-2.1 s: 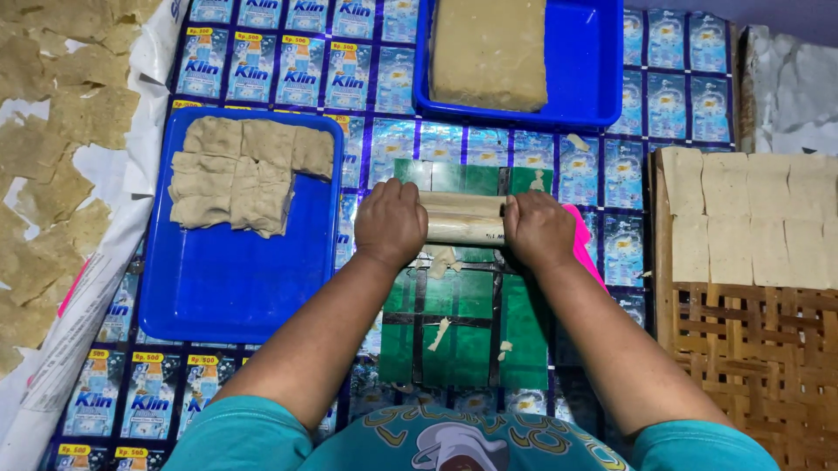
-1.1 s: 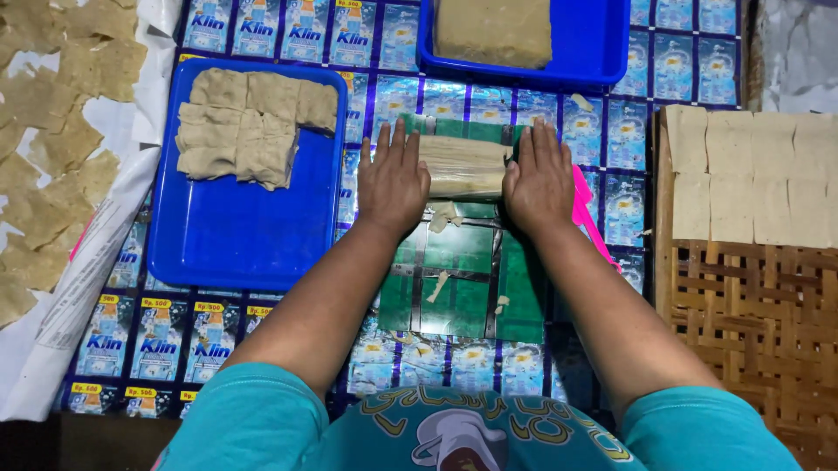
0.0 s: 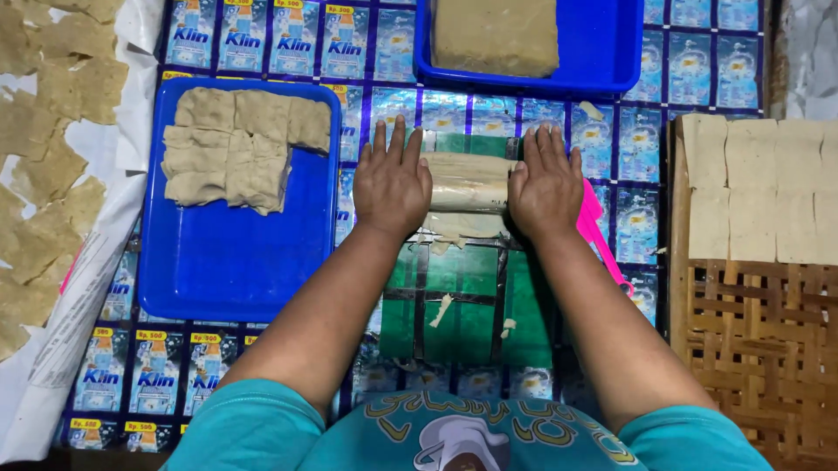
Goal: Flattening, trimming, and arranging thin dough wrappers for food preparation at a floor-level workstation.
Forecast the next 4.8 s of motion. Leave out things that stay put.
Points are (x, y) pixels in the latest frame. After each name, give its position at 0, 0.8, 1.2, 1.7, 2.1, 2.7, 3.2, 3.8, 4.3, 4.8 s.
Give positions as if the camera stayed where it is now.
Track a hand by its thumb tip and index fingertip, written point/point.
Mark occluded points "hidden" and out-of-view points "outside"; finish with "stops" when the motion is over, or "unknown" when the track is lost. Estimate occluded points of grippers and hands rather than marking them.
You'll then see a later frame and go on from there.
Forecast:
plastic-wrapped wooden rolling pin: (467, 195) (462, 178) (462, 200) (476, 183) (601, 164) (599, 156) (457, 214) (447, 185) (447, 189) (448, 205)
left hand: (425, 162)/(418, 131) (413, 159)/(404, 124) (415, 198)/(405, 158) (450, 366)/(463, 303) (439, 344)/(461, 327) (457, 346)/(470, 331) (428, 223)/(431, 196) (414, 148)/(406, 108) (413, 168)/(407, 131) (397, 157)/(384, 117)
right hand: (520, 162)/(528, 129) (507, 155)/(513, 119) (505, 188)/(517, 150) (515, 230)/(536, 200) (597, 252)/(622, 234) (600, 243)/(633, 226) (502, 234)/(496, 195) (477, 153)/(493, 117) (477, 177)/(490, 140) (483, 166)/(502, 133)

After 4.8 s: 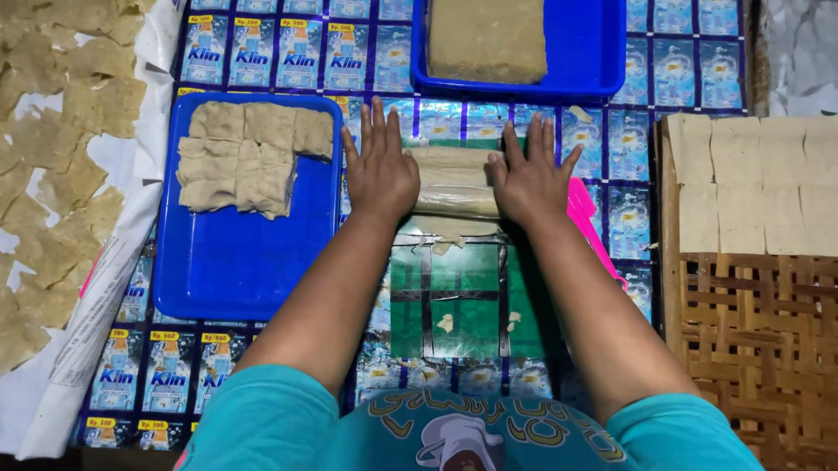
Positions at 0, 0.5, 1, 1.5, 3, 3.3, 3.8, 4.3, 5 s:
plastic-wrapped wooden rolling pin: (457, 199) (451, 228) (451, 230) (448, 189) (453, 197) (453, 182) (450, 198) (455, 212) (391, 189)
left hand: (406, 153)/(392, 113) (403, 208)/(393, 173) (406, 219)/(397, 180) (395, 129)/(382, 92) (418, 168)/(403, 133) (416, 122)/(395, 88) (419, 168)/(403, 138) (423, 259)/(400, 222) (407, 254)/(405, 231)
right hand: (491, 159)/(509, 126) (490, 208)/(506, 169) (492, 212)/(506, 172) (485, 119)/(508, 79) (486, 164)/(515, 121) (482, 118)/(515, 71) (478, 166)/(498, 126) (588, 220)/(597, 202) (582, 230)/(608, 227)

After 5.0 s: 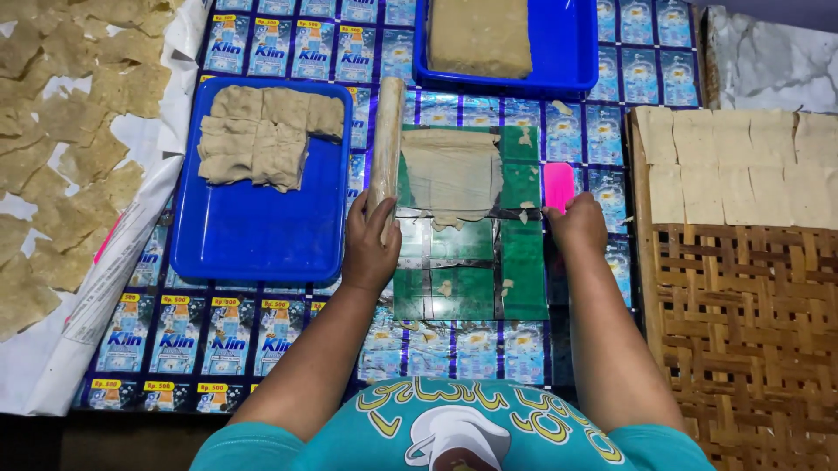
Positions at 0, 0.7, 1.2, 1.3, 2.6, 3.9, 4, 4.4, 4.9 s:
pink plastic spatula: (563, 201) (498, 235) (496, 223) (496, 219) (433, 238) (497, 172) (512, 182) (523, 206) (496, 206)
right hand: (548, 212)/(570, 210) (497, 249)/(505, 252) (496, 237)/(503, 241) (496, 230)/(504, 234) (432, 255)/(442, 251) (504, 188)/(509, 187) (530, 199)/(527, 189) (536, 212)/(537, 213) (511, 212)/(510, 210)

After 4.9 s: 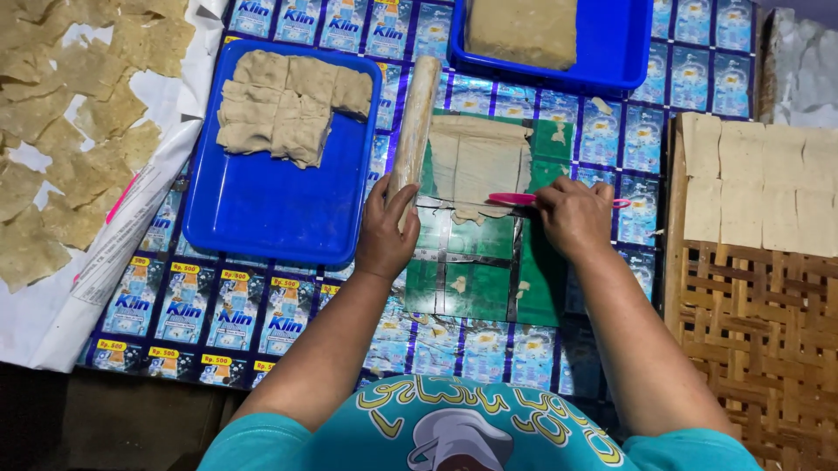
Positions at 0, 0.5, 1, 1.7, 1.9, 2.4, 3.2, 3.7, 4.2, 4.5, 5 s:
pink plastic spatula: (526, 200) (485, 193) (558, 164) (530, 162) (513, 159) (538, 163) (555, 166) (546, 238) (496, 247) (520, 242) (515, 244)
right hand: (541, 207)/(541, 205) (498, 208)/(495, 199) (573, 172)/(573, 173) (544, 170)/(547, 168) (526, 168)/(525, 162) (549, 185)/(540, 164) (568, 185)/(558, 171) (546, 249)/(541, 263) (501, 271)/(505, 273) (518, 257)/(512, 265) (512, 257)/(507, 263)

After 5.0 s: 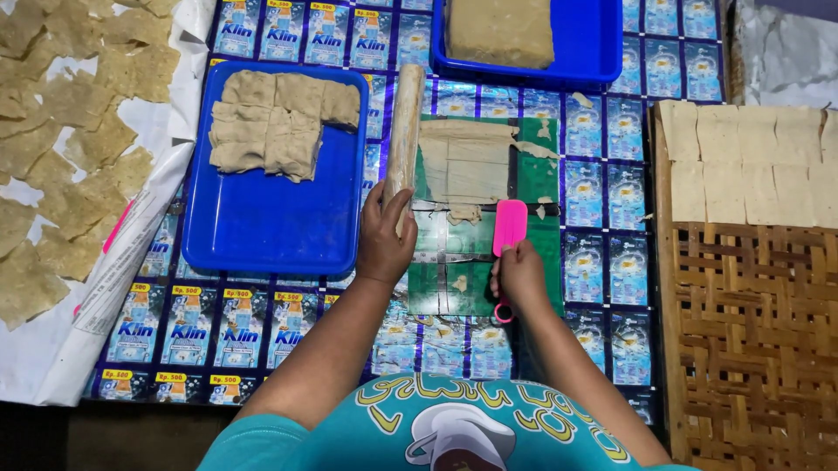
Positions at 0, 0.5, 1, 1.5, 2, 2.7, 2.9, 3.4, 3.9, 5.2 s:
pink plastic spatula: (509, 238) (506, 235) (470, 240) (530, 211) (523, 195) (524, 202) (523, 204) (531, 209) stops
thin square dough wrapper: (477, 181) (477, 181) (477, 181) (477, 181) (481, 159) (449, 160) (453, 147) (523, 212) (736, 288) outside
left hand: (411, 213)/(413, 191) (411, 213)/(415, 190) (410, 212)/(413, 190) (439, 203)/(437, 173) (496, 205)/(486, 176) (438, 150)/(435, 134) (448, 140)/(443, 114) (500, 191)/(499, 182) (660, 298)/(654, 266) (677, 313)/(668, 274)
right hand: (509, 246)/(504, 253) (506, 242)/(500, 248) (483, 260)/(482, 253) (550, 219)/(538, 217) (539, 199)/(536, 204) (528, 226)/(535, 198) (514, 204)/(511, 189) (560, 216)/(554, 202) (779, 304)/(776, 289) outside

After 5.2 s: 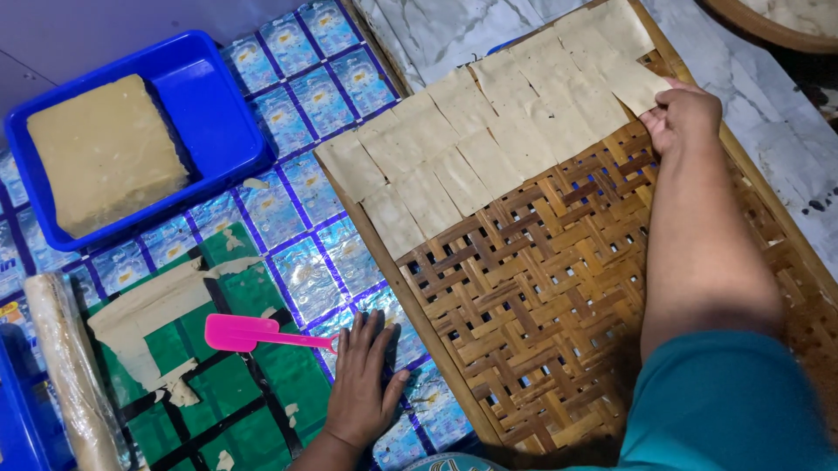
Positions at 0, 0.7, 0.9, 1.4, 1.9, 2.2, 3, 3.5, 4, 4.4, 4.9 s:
plastic-wrapped wooden rolling pin: (73, 377) (73, 377) (73, 377) (73, 377) (73, 377) (73, 377) (73, 377) (42, 349) (151, 323) (157, 276) (166, 282)
pink plastic spatula: (262, 335) (262, 335) (262, 335) (248, 322) (212, 285) (241, 232) (198, 246) (256, 241) (103, 290) stops
thin square dough wrapper: (640, 89) (622, 96) (622, 96) hidden hidden hidden hidden hidden hidden hidden hidden
left hand: (409, 367)/(393, 325) (407, 369)/(392, 326) (387, 356)/(381, 320) (181, 399)/(156, 372) (182, 392)/(150, 367) (103, 325)/(89, 294) (125, 306)/(115, 285) (64, 383)/(12, 363) (133, 358)/(117, 320) (75, 275)/(79, 292) (81, 284)/(90, 298)
right hand: (665, 97)/(668, 81) (645, 147)/(644, 127) (537, 210)/(533, 195) (291, 330)/(298, 317) (262, 308)/(266, 296) (277, 242)/(284, 238) (242, 245)/(243, 239) (297, 255)/(289, 233) (145, 292)/(183, 273) (182, 228)/(212, 227) (193, 235)/(220, 235)

